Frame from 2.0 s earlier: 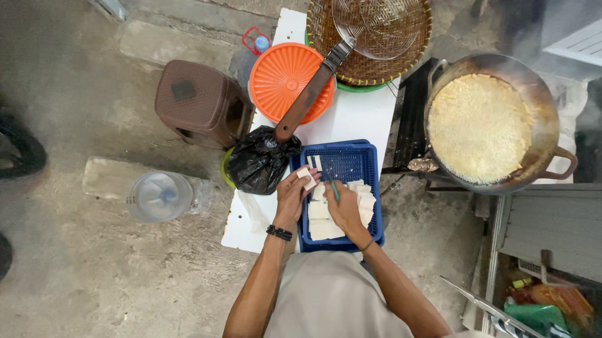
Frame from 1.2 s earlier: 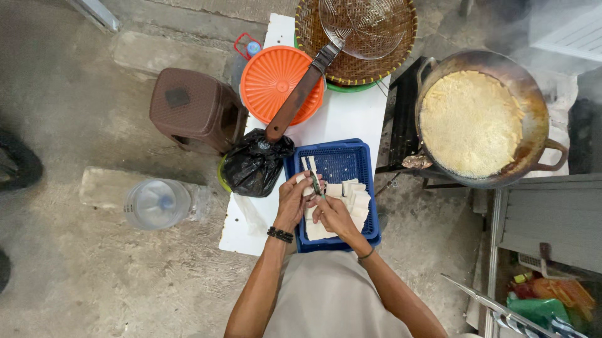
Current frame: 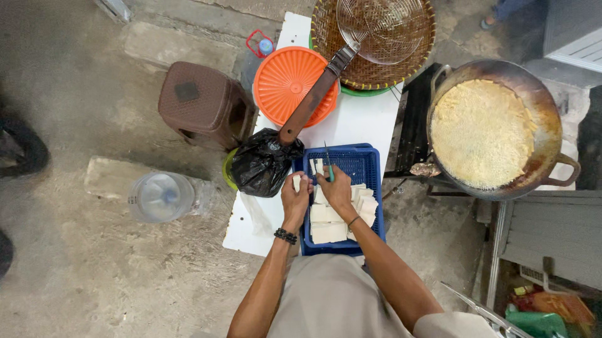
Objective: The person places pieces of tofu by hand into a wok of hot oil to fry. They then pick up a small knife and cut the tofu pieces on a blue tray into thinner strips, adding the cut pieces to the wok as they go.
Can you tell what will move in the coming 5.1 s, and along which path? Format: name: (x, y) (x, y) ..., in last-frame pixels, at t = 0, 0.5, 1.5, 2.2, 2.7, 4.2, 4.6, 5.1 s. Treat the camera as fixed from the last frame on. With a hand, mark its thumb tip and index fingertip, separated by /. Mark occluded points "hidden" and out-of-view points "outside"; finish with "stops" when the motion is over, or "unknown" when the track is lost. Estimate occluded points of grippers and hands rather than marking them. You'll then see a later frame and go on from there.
small knife with teal handle: (329, 166) (323, 195) (322, 192) (333, 170) (332, 179) (341, 163) (368, 190) (367, 202)
white tofu piece: (298, 183) (311, 178) (310, 184) (313, 181) (307, 178) (322, 166) stops
left hand: (307, 177)/(306, 173) (312, 180)/(315, 170) (315, 183)/(316, 175) (317, 182)/(317, 173) (309, 180)/(307, 170) (318, 180)/(318, 174) (323, 200)/(321, 186) (324, 194)/(325, 187)
right hand: (319, 174)/(327, 170) (322, 201)/(323, 202) (323, 201)/(326, 204) (321, 180)/(325, 178) (323, 184)/(328, 180) (331, 169)/(340, 166) (355, 194)/(359, 190) (357, 207)/(359, 204)

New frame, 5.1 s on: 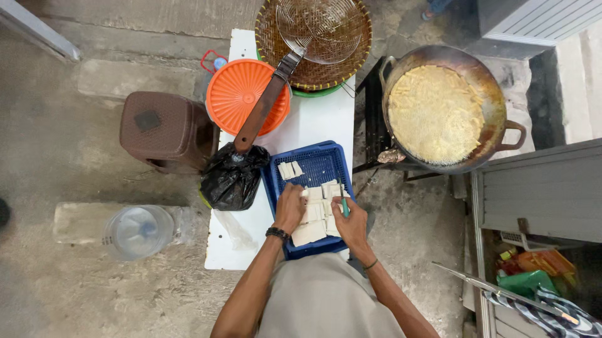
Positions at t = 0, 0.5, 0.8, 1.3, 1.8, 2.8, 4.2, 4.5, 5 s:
small knife with teal handle: (342, 197) (321, 203) (316, 205) (311, 198) (312, 198) (315, 170) (305, 192) (317, 188) (308, 168)
white tofu piece: (304, 193) (299, 190) (300, 190) (300, 193) (296, 193) (290, 186) (292, 187) (293, 187) (284, 183)
left hand: (302, 198)/(301, 191) (298, 185)/(303, 177) (302, 189)/(305, 176) (304, 189)/(307, 180) (303, 190)/(302, 180) (291, 181)/(291, 176) (297, 185)/(296, 177) (298, 186)/(297, 178) (291, 180)/(284, 180)
right hand: (334, 204)/(335, 200) (318, 207)/(315, 207) (312, 207)/(315, 210) (311, 208)/(307, 217) (310, 204)/(311, 209) (306, 175)/(315, 163) (304, 200)/(303, 207) (311, 192)/(311, 196) (299, 177)/(306, 168)

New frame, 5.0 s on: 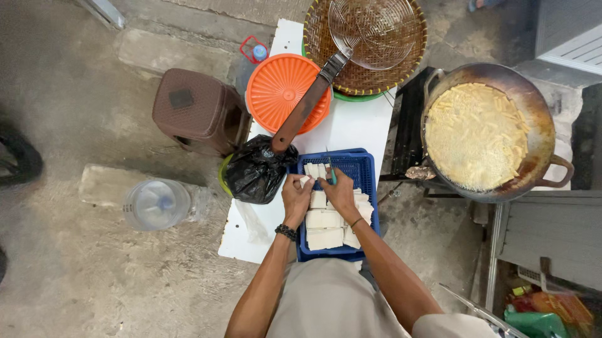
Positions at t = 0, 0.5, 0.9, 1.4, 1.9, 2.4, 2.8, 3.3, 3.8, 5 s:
small knife with teal handle: (331, 170) (323, 196) (322, 195) (323, 195) (335, 188) (325, 167) (324, 194) (317, 194) (326, 173) (363, 208)
white tofu piece: (306, 181) (313, 180) (317, 185) (309, 185) (312, 185) (299, 184) (306, 181) (309, 182) (313, 175) (318, 171)
left hand: (312, 180)/(306, 178) (312, 186)/(316, 174) (315, 185)/(320, 176) (314, 185)/(314, 175) (315, 185)/(318, 177) (307, 181)/(300, 174) (306, 183)/(304, 173) (309, 184)/(310, 175) (305, 175)/(311, 176) (313, 221)/(316, 215)
right hand: (321, 178)/(330, 170) (323, 203)/(323, 204) (321, 202)/(321, 204) (322, 202)/(323, 207) (326, 193)/(329, 191) (315, 174)/(325, 165) (320, 196)/(319, 196) (316, 202)/(312, 207) (315, 182)/(322, 179) (352, 212)/(358, 205)

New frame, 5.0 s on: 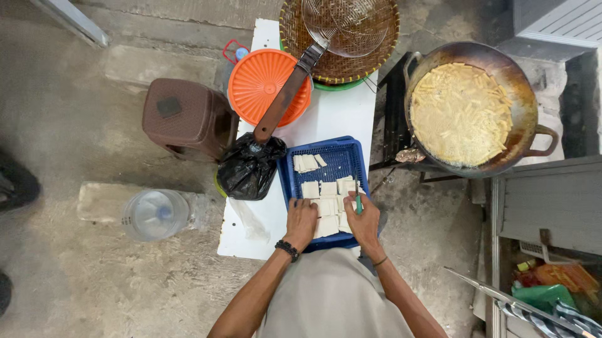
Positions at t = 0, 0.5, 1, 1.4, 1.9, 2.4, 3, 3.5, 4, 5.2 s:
small knife with teal handle: (357, 195) (350, 194) (331, 203) (327, 197) (330, 192) (329, 196) (357, 163) (341, 189) (334, 188) (349, 174)
white tofu piece: (310, 190) (314, 190) (314, 185) (314, 186) (314, 188) (316, 192) (329, 176) (320, 177) (325, 177) (327, 177)
left hand: (310, 214)/(312, 208) (317, 193)/(316, 182) (316, 184)/(320, 172) (316, 185)/(322, 172) (321, 186)/(322, 176) (323, 188)/(325, 179) (337, 174)/(329, 169) (321, 176)/(324, 166) (325, 177)/(330, 166) (331, 176)/(331, 168)
right hand: (347, 200)/(352, 193) (339, 198)/(342, 190) (329, 207)/(328, 204) (328, 206)/(328, 204) (331, 204)/(323, 210) (329, 207)/(326, 214) (344, 173)/(351, 170) (338, 190)/(339, 188) (331, 196)/(333, 201) (340, 178)/(343, 177)

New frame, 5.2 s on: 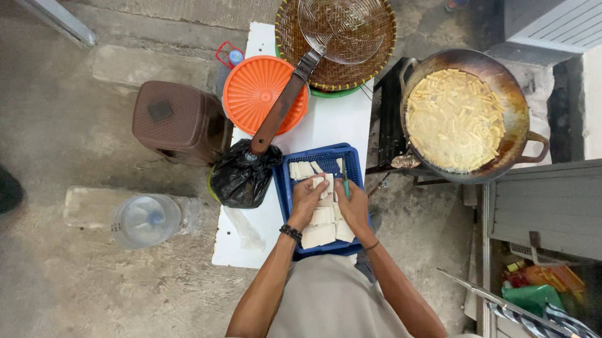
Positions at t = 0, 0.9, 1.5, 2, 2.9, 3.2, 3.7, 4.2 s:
small knife with teal handle: (345, 180) (331, 194) (330, 194) (332, 193) (343, 166) (343, 174) (325, 193) (337, 180)
left hand: (327, 182)/(327, 174) (319, 182)/(323, 173) (319, 182)/(327, 175) (324, 182)/(323, 172) (319, 181)/(316, 173) (317, 183)/(312, 176) (318, 184)/(317, 175) (322, 181)/(324, 175)
right hand: (336, 184)/(338, 183) (329, 201)/(330, 205) (329, 203)/(322, 208) (330, 201)/(331, 207) (331, 176)/(338, 173) (332, 180)/(340, 173) (324, 200)/(325, 202) (324, 186)/(334, 181)

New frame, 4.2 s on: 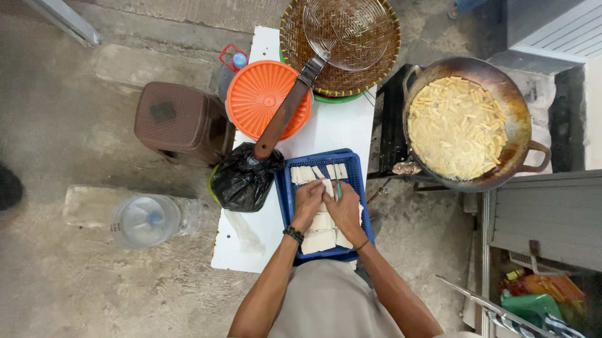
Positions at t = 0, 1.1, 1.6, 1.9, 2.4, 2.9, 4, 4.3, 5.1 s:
small knife with teal handle: (338, 185) (359, 203) (349, 207) (330, 212) (332, 213) (328, 212) (328, 207) (327, 206) (335, 207)
white tofu piece: (327, 187) (329, 171) stops
white tofu piece: hidden (305, 214) (317, 203) (313, 194) (310, 192) (313, 192) (309, 193) (312, 195) (315, 183)
left hand: (322, 185)/(325, 179) (315, 227)/(317, 220) (319, 204)/(317, 198) (315, 194)/(319, 182) (314, 192)/(313, 183) (315, 193)/(320, 179) (318, 194)/(318, 185) (318, 195)/(321, 187) (315, 183)/(320, 175)
right hand: (325, 191)/(335, 186) (347, 207)/(356, 200) (343, 213)/(343, 208) (327, 218)/(327, 216) (329, 216)/(328, 214) (326, 216)/(326, 215) (327, 214)/(329, 216) (326, 213)/(323, 219) (329, 212)/(329, 215)

